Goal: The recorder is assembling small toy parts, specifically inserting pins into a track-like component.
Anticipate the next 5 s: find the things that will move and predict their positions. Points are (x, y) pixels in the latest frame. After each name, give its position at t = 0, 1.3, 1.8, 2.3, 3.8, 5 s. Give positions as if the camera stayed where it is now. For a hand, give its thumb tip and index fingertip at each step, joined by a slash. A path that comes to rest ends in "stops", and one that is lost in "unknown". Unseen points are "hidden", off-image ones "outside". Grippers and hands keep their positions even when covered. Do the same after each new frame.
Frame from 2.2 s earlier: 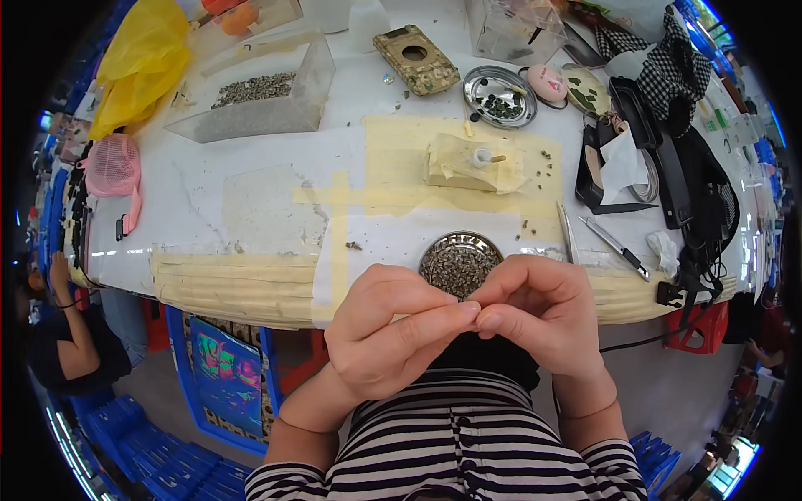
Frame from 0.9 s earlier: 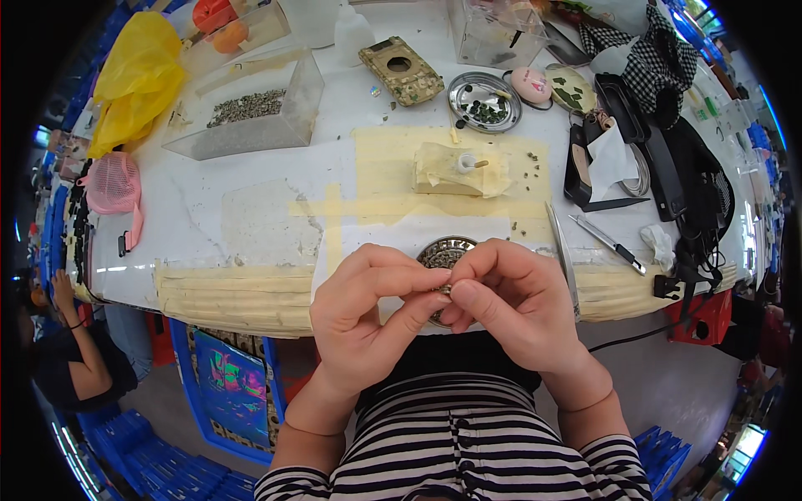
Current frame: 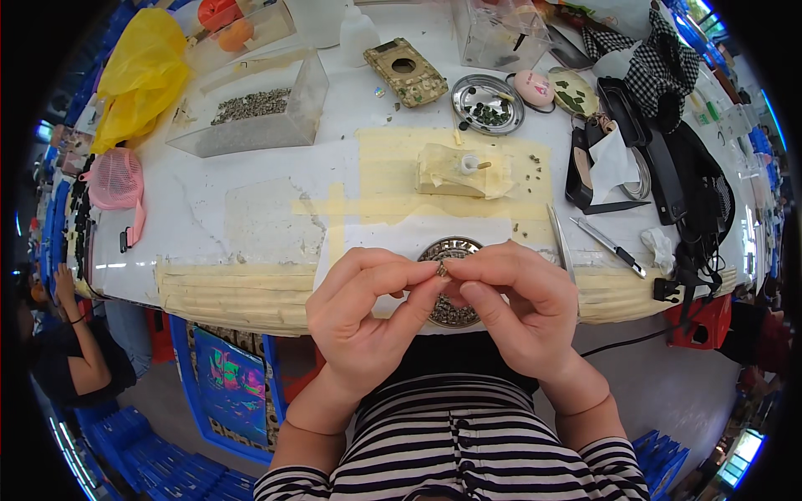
tiny camouflage toy track piece: (442, 268) (445, 249) (441, 256) (446, 242) (459, 238) (460, 238)
thin needle applicator with tan handle: (484, 165) (484, 165) (484, 165) (484, 165) (516, 217) hidden
metal tweezers: (558, 238) (558, 238) (558, 233) hidden (610, 220) (610, 220)
left hand: (429, 282)/(427, 269) (436, 262)/(433, 243) (433, 262)/(430, 244) (437, 252)/(433, 233) (445, 247)/(445, 233) (445, 247)/(445, 232)
right hand: (466, 289)/(450, 265) (512, 202)/(515, 185) (568, 254)/(579, 240) (562, 220)/(570, 201) (541, 207)/(520, 210) unknown

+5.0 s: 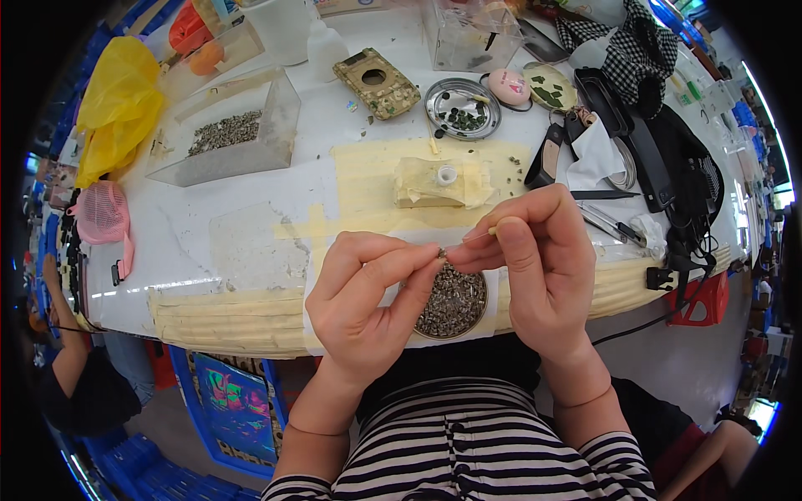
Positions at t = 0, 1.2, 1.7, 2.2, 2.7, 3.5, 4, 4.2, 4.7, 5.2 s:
tiny camouflage toy track piece: (442, 252) (433, 258) (428, 263) (434, 263) (445, 269) (435, 263) (444, 271) (434, 264) (446, 276) (438, 272)
left hand: (428, 261)/(426, 248) (429, 273)/(424, 260) (424, 273)/(419, 259) (425, 269)/(425, 256) (431, 275)/(433, 264) (429, 275)/(431, 260) (433, 279)/(433, 268) (430, 276)/(425, 263) (434, 280)/(437, 270) (430, 277)/(430, 266)

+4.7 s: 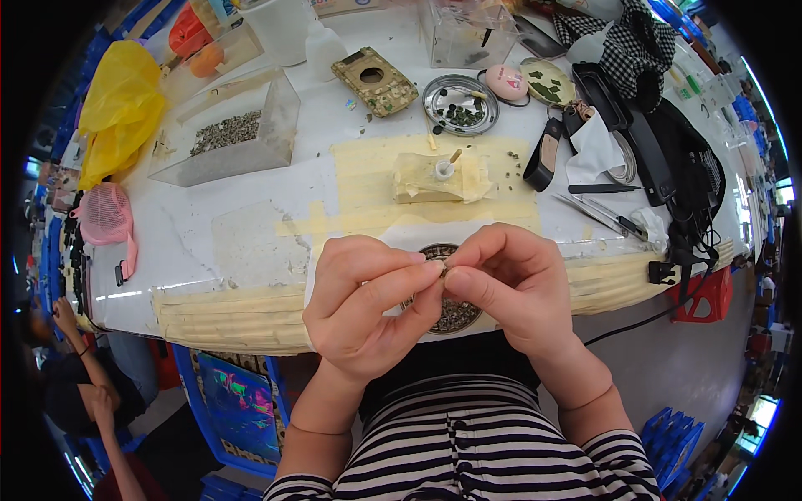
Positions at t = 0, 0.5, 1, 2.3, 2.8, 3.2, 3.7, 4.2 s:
tiny camouflage toy track piece: (445, 269) (437, 265) (432, 256) (441, 263) (443, 268) (438, 264) (444, 265) (438, 262)
left hand: (433, 275)/(435, 264) (429, 271)/(428, 259) (425, 266)/(422, 251) (429, 271)/(428, 257) (434, 273)/(431, 262) (431, 270)/(428, 259) stops
right hand: (451, 285)/(446, 266) (442, 289)/(434, 255) (439, 291)/(440, 264) (442, 290)/(446, 257) (445, 289)/(439, 257) (444, 286)/(444, 253) (451, 286)/(450, 255) (448, 287)/(437, 252)

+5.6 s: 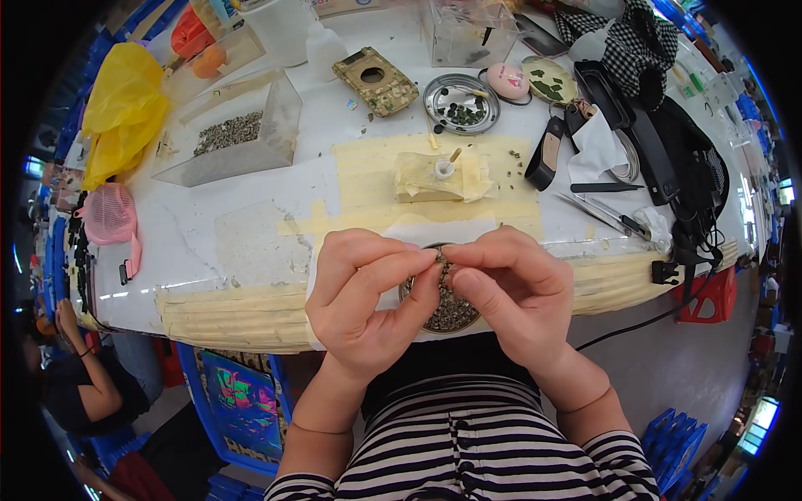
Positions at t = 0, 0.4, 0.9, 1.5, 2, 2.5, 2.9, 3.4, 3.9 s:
tiny camouflage toy track piece: (440, 257) (438, 252) (444, 260) (443, 257) (452, 258) (448, 259) (456, 268) (454, 258) (452, 258)
left hand: (430, 265)/(426, 253) (428, 262)/(423, 251) (433, 267)/(429, 255) (430, 265)/(426, 254) (437, 270)/(437, 260) (439, 264)/(436, 253) (444, 274)/(440, 265) (439, 268)/(437, 258) (440, 268)/(435, 259)
right hand: (454, 284)/(447, 251) (450, 281)/(450, 249) (455, 281)/(446, 249) (453, 277)/(450, 243) (467, 273)/(459, 243) (460, 284)/(452, 258) (458, 279)/(451, 251) (466, 279)/(465, 250) (465, 276)/(462, 248)

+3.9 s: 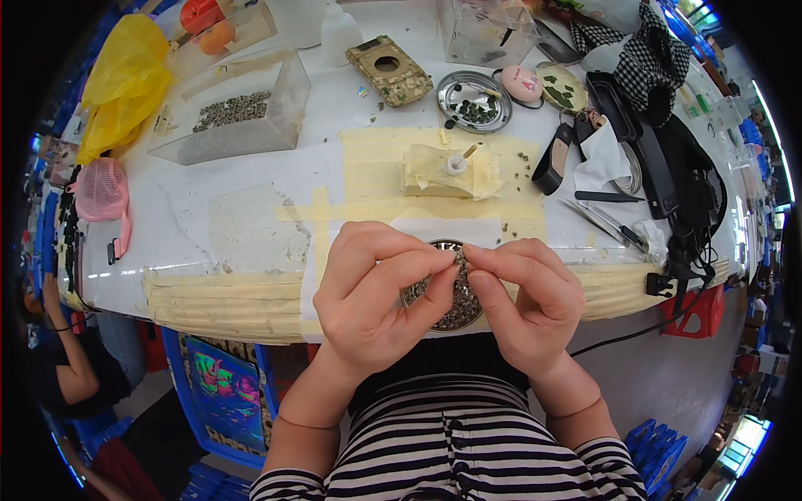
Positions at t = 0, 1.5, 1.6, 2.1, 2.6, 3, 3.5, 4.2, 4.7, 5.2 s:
tiny camouflage toy track piece: (459, 256) (455, 261) (456, 260) (400, 239) (423, 236) (424, 238) (443, 264) (419, 299) (313, 247) hidden
tiny camouflage toy track piece: hidden hidden hidden hidden hidden hidden hidden (345, 260) (345, 260) (380, 277)
left hand: (444, 265)/(443, 255) (440, 267)/(441, 258) (441, 268)/(441, 257) (392, 257)/(397, 241) (395, 246)/(413, 236) (397, 249)/(415, 239) (426, 273)/(430, 266) (406, 307)/(409, 297) (308, 260)/(304, 245) (373, 283)/(367, 268)

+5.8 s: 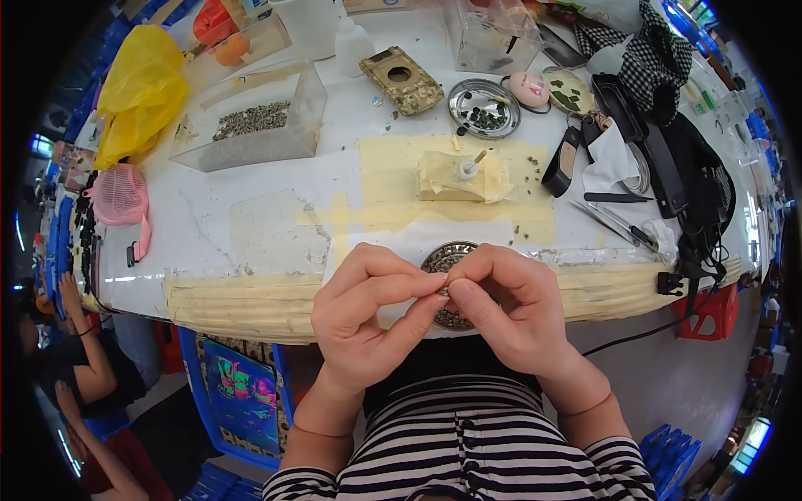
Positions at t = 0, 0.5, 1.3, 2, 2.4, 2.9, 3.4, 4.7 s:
tiny camouflage toy track piece: (445, 289) (457, 295) (451, 297) (456, 299) (451, 280) (449, 285) (446, 282) (475, 314)
left hand: (441, 298)/(438, 275) (450, 308)/(453, 280) (445, 303)/(441, 287) (454, 305)/(446, 289) (443, 292)/(436, 278) (443, 293)/(438, 278) (439, 293)/(437, 275) (463, 327)/(473, 302)
right hand: (454, 287)/(449, 289) (461, 289)/(454, 302) (459, 294)/(452, 293) (465, 295)/(467, 294) (466, 292)/(462, 275) (465, 303)/(450, 281) (526, 259)/(510, 235) (479, 311)/(474, 310)

